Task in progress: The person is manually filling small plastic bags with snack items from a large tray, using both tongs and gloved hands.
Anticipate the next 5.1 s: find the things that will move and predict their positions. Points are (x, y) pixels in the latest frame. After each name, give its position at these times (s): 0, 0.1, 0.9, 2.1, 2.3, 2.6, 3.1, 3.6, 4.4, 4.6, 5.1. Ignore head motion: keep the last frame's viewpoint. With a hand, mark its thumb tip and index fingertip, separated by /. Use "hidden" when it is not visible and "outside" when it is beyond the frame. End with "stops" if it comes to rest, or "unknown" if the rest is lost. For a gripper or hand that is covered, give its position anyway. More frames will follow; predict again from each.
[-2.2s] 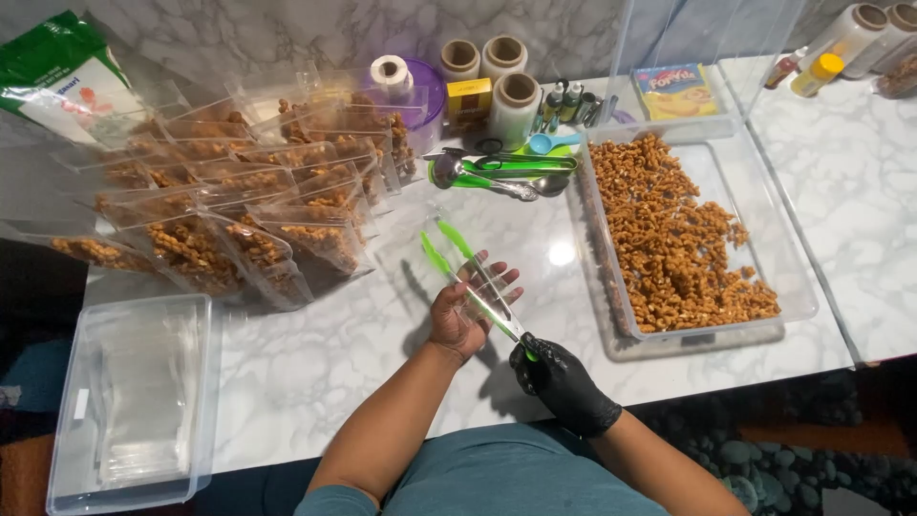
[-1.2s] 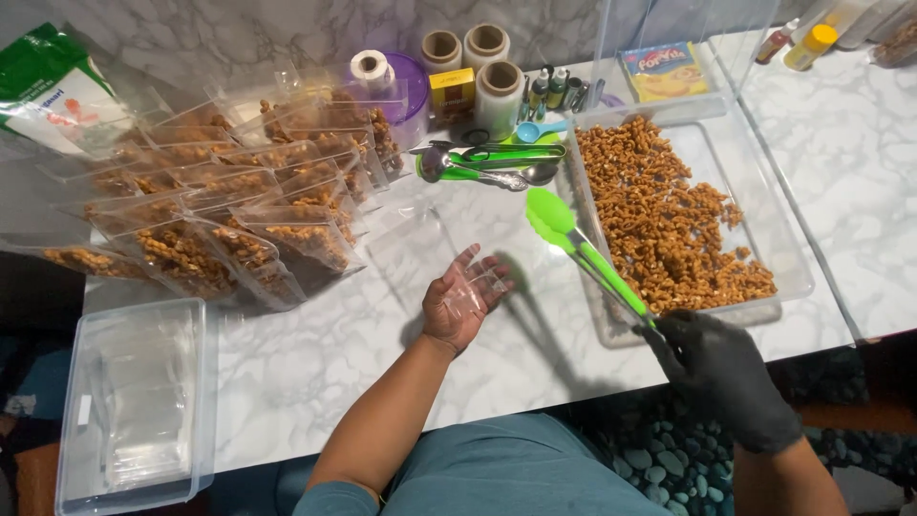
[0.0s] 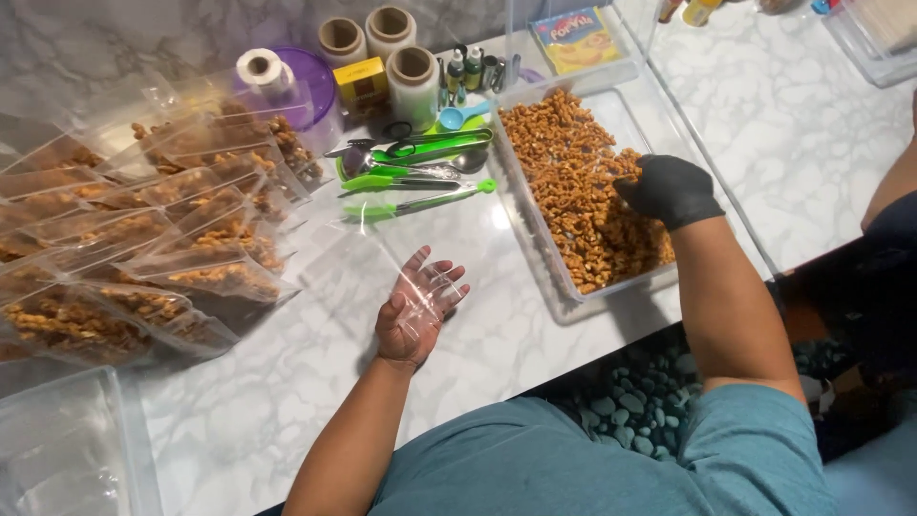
small clear plastic bag: (370, 280) (372, 276) (377, 275) (381, 283) (378, 283) (379, 283) (402, 280) (399, 278) (392, 284) (386, 284) (384, 286)
long curved brown snack piece: hidden hidden hidden (426, 302) (410, 289) (370, 256) (391, 261) (380, 258) (367, 260) (361, 265) (360, 263)
brown snack piece: hidden hidden hidden hidden hidden hidden hidden hidden hidden (488, 302) (406, 288)
left hand: (397, 298)/(427, 248) (398, 298)/(427, 248) (399, 300)/(425, 247) (379, 308)/(405, 252) (379, 306)/(405, 253) (377, 306)/(404, 253) (420, 287)/(408, 263) (391, 300)/(398, 255) (384, 313)/(388, 255) stops
right hand: (614, 185)/(640, 166) (619, 190)/(653, 182) (597, 227)/(584, 187) (455, 323)/(452, 315) (456, 325)/(461, 317) (457, 333)/(449, 330) (503, 302)/(504, 302) (553, 240)/(559, 209) (569, 236)/(575, 213) (492, 307)/(498, 291) (430, 320)/(424, 317)

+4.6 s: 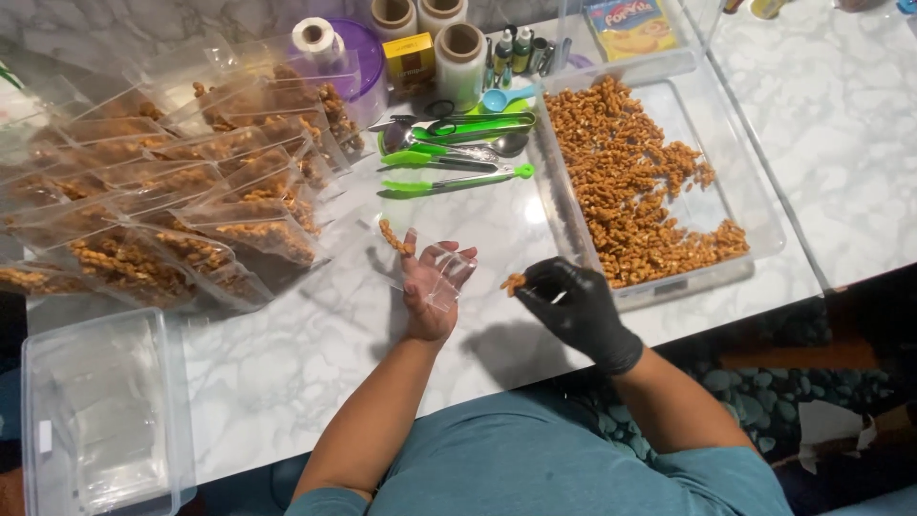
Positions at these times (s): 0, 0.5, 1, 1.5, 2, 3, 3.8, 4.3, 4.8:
brown snack piece: (513, 284) (433, 261) (422, 255) (412, 243) stops
left hand: (403, 284)/(412, 232) (404, 286)/(413, 231) (432, 288)/(425, 231) (430, 282)/(431, 234) (426, 275)/(430, 232) (404, 272)/(426, 228) stops
right hand: (516, 289)/(524, 274) (454, 295)/(447, 291) (472, 321)/(443, 289) (477, 325)/(452, 296) (486, 310)/(484, 304) (610, 231)/(624, 189) (633, 207)/(637, 186) (634, 203)/(638, 186) (606, 228)/(613, 210)

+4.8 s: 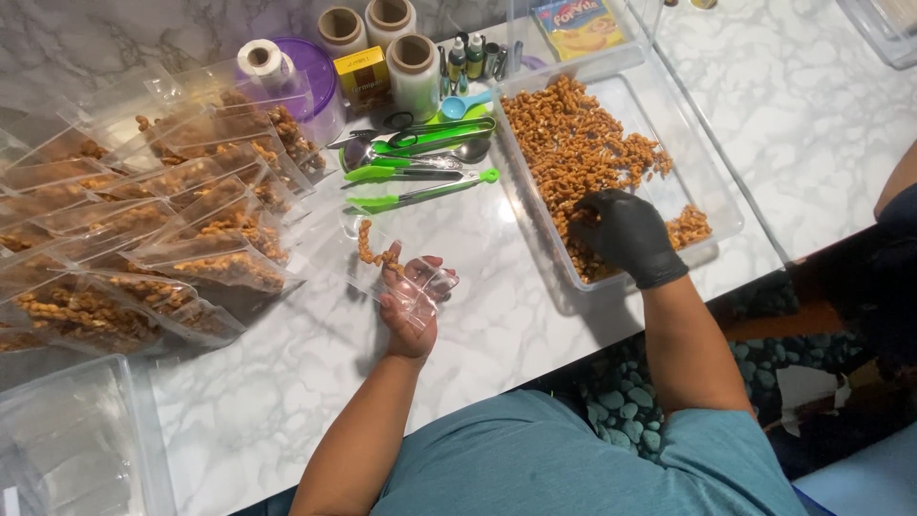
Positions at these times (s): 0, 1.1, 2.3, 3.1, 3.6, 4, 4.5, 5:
brown snack piece: (390, 258) (393, 262) (375, 258) stops
brown snack piece: hidden (408, 283) (389, 260) stops
left hand: (378, 295)/(394, 245) (398, 294)/(401, 245) (376, 297)/(416, 241) (393, 291)/(419, 243) stops
right hand: (574, 227)/(580, 208) (442, 307)/(428, 299) (420, 310)/(418, 308) (569, 229)/(573, 208) (635, 221)/(641, 202) (586, 220)/(580, 189) (575, 226)/(568, 202) (567, 220)/(575, 212)

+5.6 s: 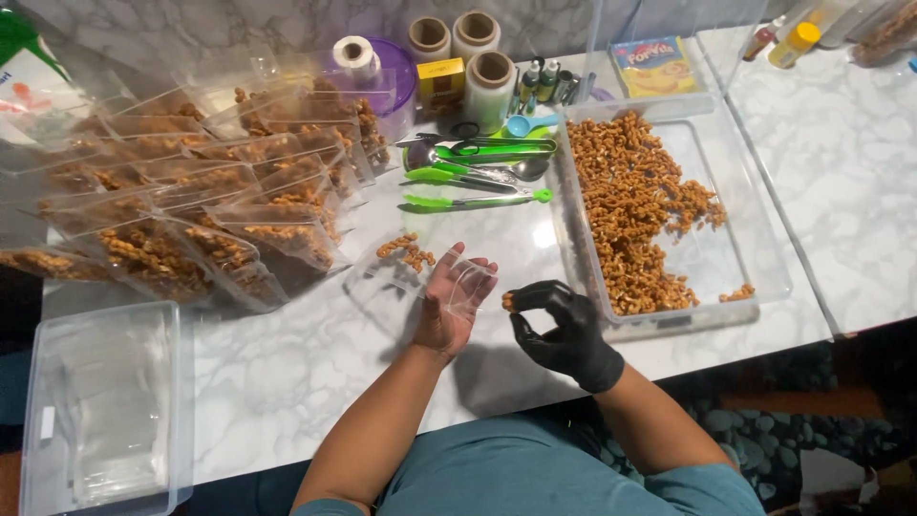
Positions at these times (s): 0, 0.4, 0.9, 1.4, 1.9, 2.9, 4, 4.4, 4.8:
small clear plastic bag: (424, 272) (425, 272) (428, 269) (438, 263) (436, 260) (436, 257) (425, 271) stops
long curved brown snack piece: (396, 244) (394, 244) (402, 233) (417, 224) (416, 221) (421, 218) (400, 236) (401, 224) (403, 228)
brown snack piece: (509, 301) (442, 263) (445, 262) (444, 256) (444, 253) (446, 251) hidden hidden hidden
brown snack piece: hidden hidden hidden hidden hidden hidden (463, 293) (433, 261) (443, 263)
left hand: (425, 295)/(459, 246) (426, 295)/(461, 244) (458, 300)/(469, 251) (402, 284)/(470, 252) (402, 280)/(471, 250) (413, 273)/(477, 250) (420, 283)/(465, 247) (439, 280)/(467, 249) (446, 281)/(469, 250)
right hand: (505, 311)/(506, 306) (489, 310)/(473, 303) (477, 325)/(466, 315) (608, 270)/(609, 247) (643, 242)/(661, 227) (629, 116)/(642, 119) (483, 306)/(482, 296) (472, 316)/(452, 294) (495, 328)/(465, 300)

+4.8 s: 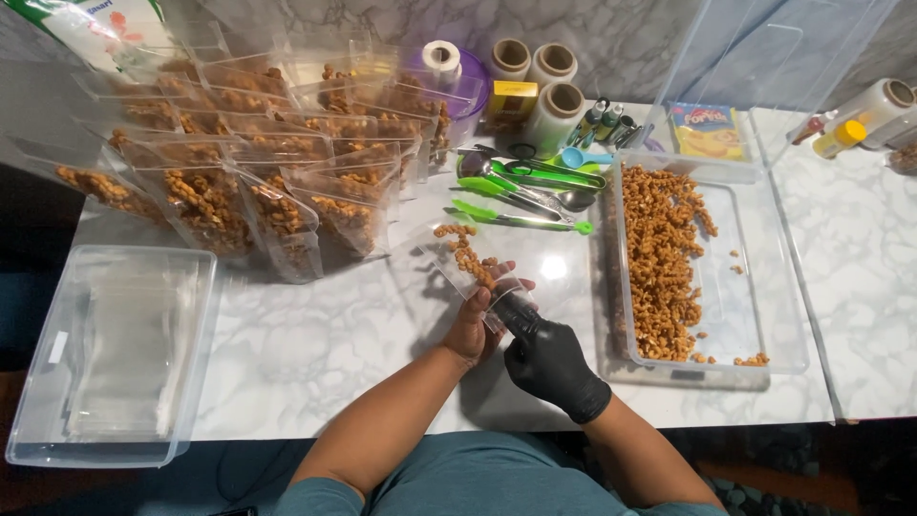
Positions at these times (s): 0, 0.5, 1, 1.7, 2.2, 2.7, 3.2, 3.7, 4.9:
small clear plastic bag: (467, 272) (466, 273) (477, 270) (476, 276) stops
left hand: (485, 290)/(510, 265) (493, 298)/(524, 273) (499, 304)/(530, 283) (502, 301)/(530, 289) (501, 299)/(536, 289) (466, 280)/(498, 260) (490, 307)/(504, 268) (495, 307)/(507, 277) (494, 303)/(505, 261)
right hand: (521, 345)/(498, 312) (490, 339)/(495, 302) (490, 343)/(482, 340) (488, 346)/(490, 327) (496, 336)/(505, 326) (511, 334)/(501, 314) (494, 344)/(486, 298) stops

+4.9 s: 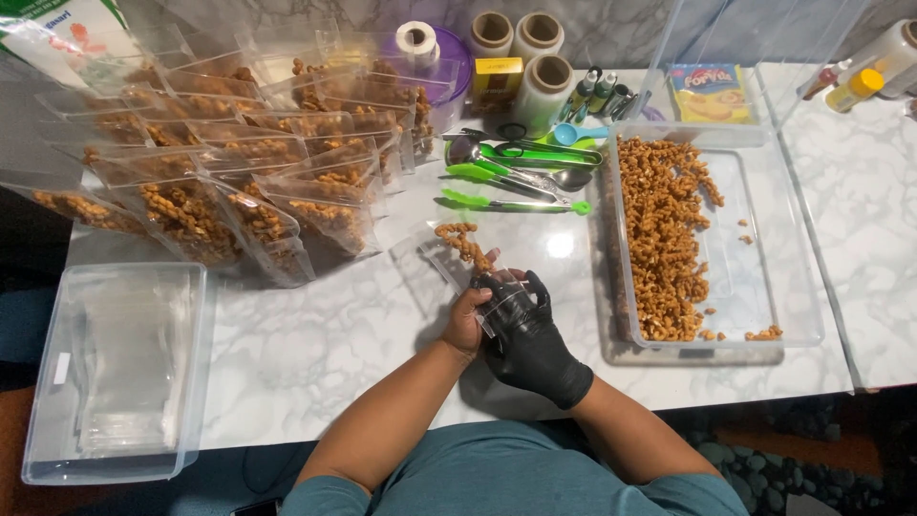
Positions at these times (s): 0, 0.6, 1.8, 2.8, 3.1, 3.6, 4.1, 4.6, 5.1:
brown snack piece: hidden hidden hidden (674, 218) (552, 297) (473, 278) (469, 262) hidden hidden
left hand: (489, 294)/(499, 249) (500, 289)/(517, 266) (476, 280)/(494, 252) (468, 277)/(491, 250) (451, 271)/(489, 252) (454, 275)/(493, 256) (463, 276)/(495, 256) (472, 278)/(503, 259) (467, 276)/(497, 255)
right hand: (491, 341)/(475, 294) (487, 335)/(473, 286) (598, 312)/(591, 277) (662, 227)/(676, 211) (566, 318)/(568, 298) (504, 308)/(504, 308) (515, 338)/(498, 294) (491, 347)/(473, 319) (638, 208)/(639, 197)

